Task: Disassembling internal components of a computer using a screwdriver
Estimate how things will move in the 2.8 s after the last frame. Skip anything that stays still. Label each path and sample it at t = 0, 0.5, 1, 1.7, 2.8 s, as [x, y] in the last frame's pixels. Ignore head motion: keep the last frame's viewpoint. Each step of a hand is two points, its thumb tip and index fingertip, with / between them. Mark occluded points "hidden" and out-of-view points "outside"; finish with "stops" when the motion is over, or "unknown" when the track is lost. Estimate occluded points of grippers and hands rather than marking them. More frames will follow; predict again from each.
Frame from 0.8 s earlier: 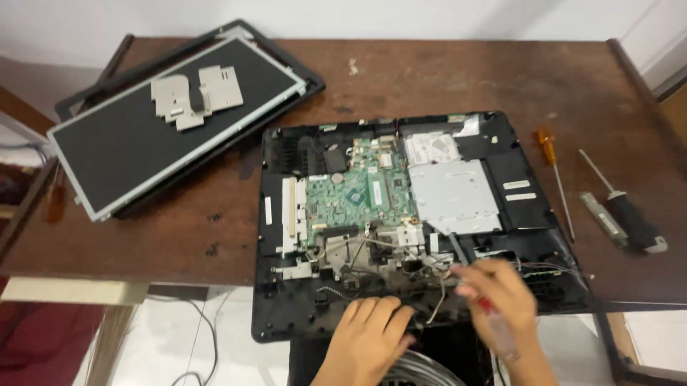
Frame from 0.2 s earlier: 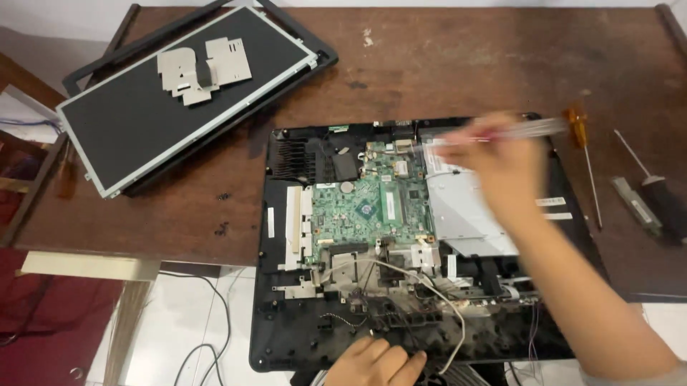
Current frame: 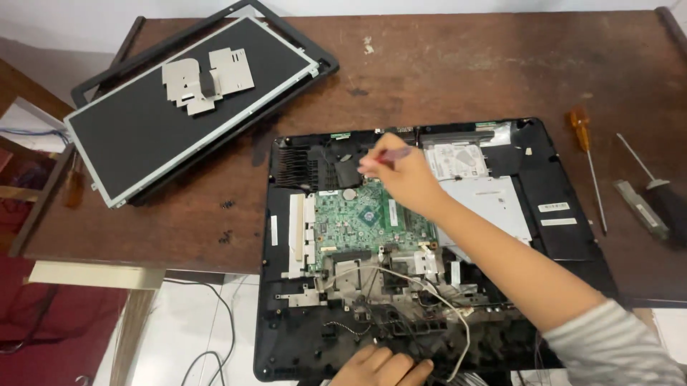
red and clear-handled screwdriver: [384, 158] [423, 152] [439, 156] [444, 158] [447, 159]
small black rectangular cover: [348, 173] [348, 173] [346, 176] [376, 185] [347, 97]
left hand: [427, 379]/[431, 362] [349, 185]/[335, 182] [335, 166]/[326, 168] [321, 158]/[323, 155] [340, 112]/[331, 83]
right hand: [362, 161]/[371, 163] [398, 149]/[406, 151] [426, 150]/[432, 153] [429, 152]/[436, 155] [431, 156]/[439, 160]

